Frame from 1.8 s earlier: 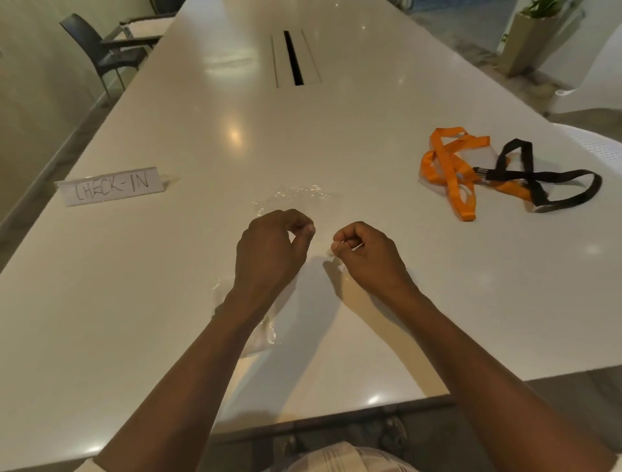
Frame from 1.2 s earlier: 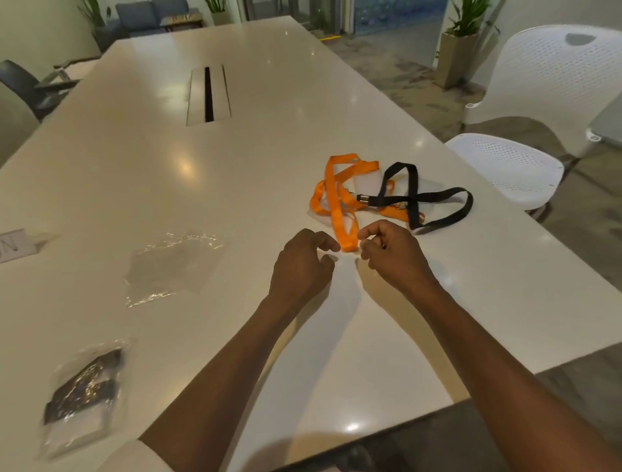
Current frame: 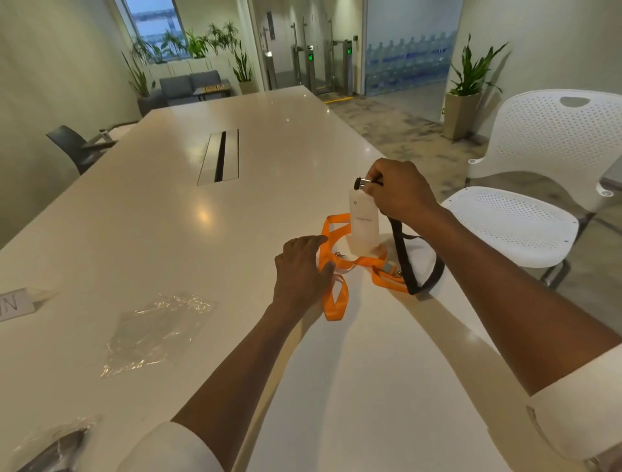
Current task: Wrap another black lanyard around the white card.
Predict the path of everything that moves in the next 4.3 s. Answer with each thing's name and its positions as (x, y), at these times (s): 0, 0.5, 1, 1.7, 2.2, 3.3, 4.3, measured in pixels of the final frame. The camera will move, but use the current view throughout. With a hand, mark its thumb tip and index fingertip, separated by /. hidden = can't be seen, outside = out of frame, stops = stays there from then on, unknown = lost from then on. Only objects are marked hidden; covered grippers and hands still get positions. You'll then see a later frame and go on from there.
white card with black lanyard: (365, 218) (317, 217) (239, 274) (189, 268) (183, 248) (202, 250) (237, 239)
left hand: (337, 258)/(323, 238) (306, 199)/(303, 184) (216, 241)/(230, 245) (158, 276)/(176, 275) (137, 245)/(151, 242) (166, 246)/(190, 246) (67, 238)/(136, 226)
right hand: (365, 184)/(370, 185) (316, 135)/(315, 131) (228, 153)/(227, 153) (238, 170)/(254, 183) (189, 289)/(182, 285) (168, 270)/(170, 294) (224, 212)/(223, 228)

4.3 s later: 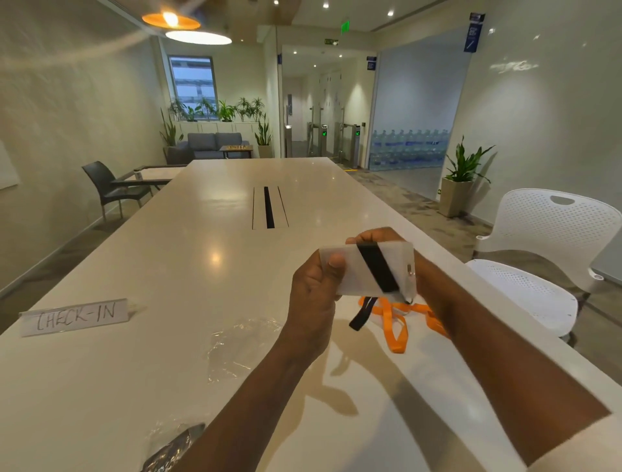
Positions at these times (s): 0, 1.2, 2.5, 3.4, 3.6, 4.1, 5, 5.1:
white card with black lanyard: (369, 270) (312, 221) (311, 265) (342, 275) (333, 270) (305, 258) (279, 263) (275, 261)
left hand: (347, 250)/(356, 249) (290, 212)/(293, 211) (295, 253)/(298, 262) (313, 260)/(324, 260) (308, 252)/(315, 259) (285, 248)/(290, 252) (249, 257)/(256, 261) (247, 255)/(255, 261)
right hand: (361, 250)/(363, 260) (326, 291)/(315, 295) (323, 254)/(326, 276) (332, 290)/(336, 304) (314, 309)/(309, 324) (302, 313)/(298, 322) (303, 322)/(297, 336) (303, 320)/(298, 337)

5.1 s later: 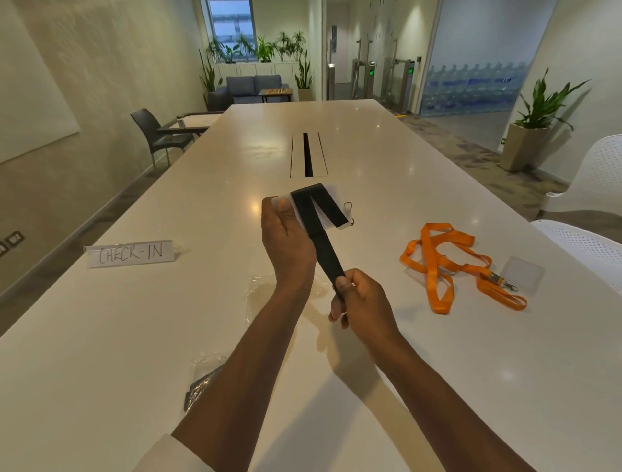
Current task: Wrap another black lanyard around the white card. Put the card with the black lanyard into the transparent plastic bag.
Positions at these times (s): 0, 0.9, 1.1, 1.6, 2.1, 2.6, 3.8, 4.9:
white card with black lanyard: (312, 209) (340, 239) (350, 246) (445, 313) (443, 336) (437, 339) (394, 345) (394, 345)
left hand: (282, 200)/(291, 207) (324, 231)/(331, 231) (332, 237)/(340, 237) (406, 309)/(409, 304) (396, 339)/(387, 324) (399, 349)/(387, 329) (323, 303)/(292, 275) (325, 295)/(291, 236)
right hand: (340, 273)/(334, 290) (364, 225)/(341, 231) (366, 251)/(348, 241) (412, 290)/(407, 303) (406, 326)/(415, 318) (404, 331)/(414, 321) (323, 281)/(331, 278) (329, 271)/(320, 280)

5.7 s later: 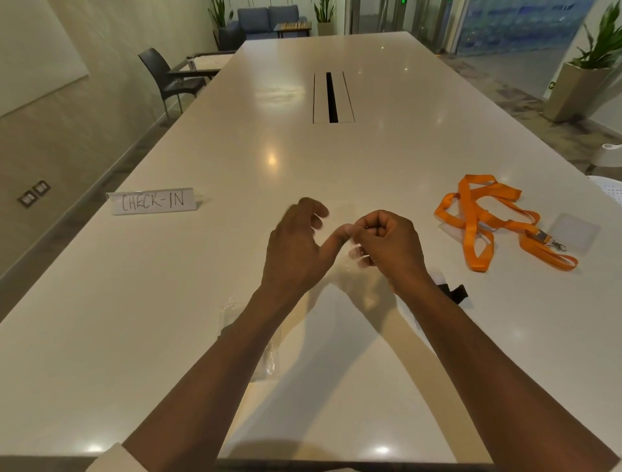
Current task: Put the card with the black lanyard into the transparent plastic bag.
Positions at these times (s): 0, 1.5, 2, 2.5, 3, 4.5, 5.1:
white card with black lanyard: (445, 296) (445, 296) (445, 296) (476, 310) (472, 316) (421, 269) (400, 287)
transparent plastic bag: (332, 234) (362, 251) (374, 275) (400, 305) (408, 308) (357, 274) (362, 285)
left hand: (354, 225)/(329, 215) (385, 272)/(358, 220) (386, 300)/(375, 253) (410, 337)/(403, 285) (420, 345)/(411, 291) (371, 299)/(349, 253) (383, 303)/(359, 264)
right hand: (352, 227)/(356, 230) (384, 228)/(384, 241) (486, 268)/(470, 254) (450, 294)/(456, 276) (437, 305)/(427, 257) (397, 265)/(406, 258) (372, 281)/(391, 266)

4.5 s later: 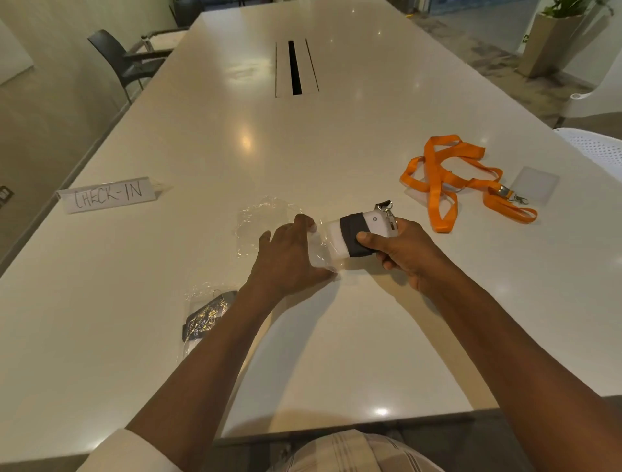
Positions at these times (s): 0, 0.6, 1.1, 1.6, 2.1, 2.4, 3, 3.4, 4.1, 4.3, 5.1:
white card with black lanyard: (358, 235) (340, 252) (344, 257) (341, 260) (337, 265) (332, 266) (337, 264) (330, 247) (321, 237) (319, 249) (317, 249)
transparent plastic bag: (321, 248) (327, 259) (331, 263) (330, 265) (330, 267) (331, 267) (338, 266) (331, 247) (322, 233) (319, 245) (318, 247)
left hand: (336, 272)/(312, 227) (348, 274)/(323, 238) (349, 281)/(327, 241) (347, 283)/(327, 244) (349, 284)/(327, 245) (343, 284)/(324, 249) (355, 281)/(335, 248) (349, 261)/(334, 233) (331, 240)/(325, 228) (324, 232)/(321, 222) (299, 210)/(320, 213)
right hand: (359, 235)/(370, 227) (335, 253)/(356, 236) (365, 216)/(356, 244) (365, 230)/(358, 244) (356, 240)/(354, 245) (352, 240)/(348, 245) (343, 246)/(349, 249) (354, 235)/(341, 231) (338, 238)/(344, 234) (334, 230)/(344, 226) (349, 215)/(348, 203)

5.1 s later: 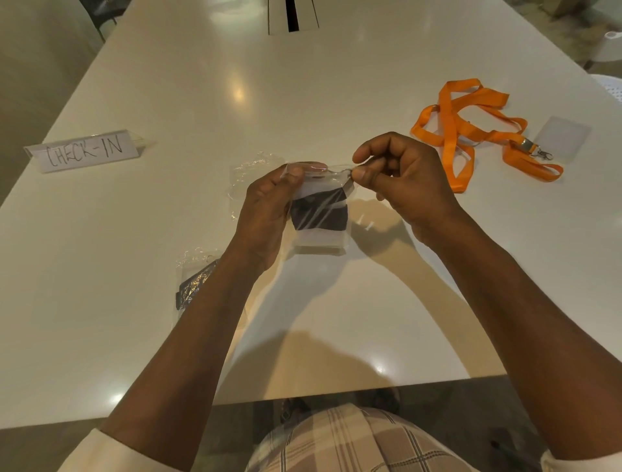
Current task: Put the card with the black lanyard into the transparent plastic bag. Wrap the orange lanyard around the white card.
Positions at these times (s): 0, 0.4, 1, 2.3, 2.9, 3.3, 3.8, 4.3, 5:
white card with black lanyard: (320, 211) (326, 212) (311, 213) (234, 290) (249, 282) stops
transparent plastic bag: (320, 209) (326, 211) (311, 212) (231, 292) (250, 284) stops
white card with orange lanyard: (536, 151) (536, 151) (536, 151) (536, 151) (536, 151) (536, 151) (536, 151) (536, 151) (550, 154)
left hand: (299, 166)/(323, 169) (302, 171)/(314, 174) (298, 157)/(308, 164) (214, 246)/(210, 237) (236, 206)/(230, 199) (348, 165)/(342, 162) (451, 156)/(443, 152) (508, 146)/(503, 138) (495, 143)/(496, 137)
right hand: (355, 172)/(354, 157) (359, 169)/(353, 153) (336, 166)/(335, 167) (247, 251)/(247, 248) (278, 218)/(284, 208) (383, 174)/(385, 166) (515, 146)/(512, 144) (592, 144)/(571, 122) (571, 167)/(587, 142)

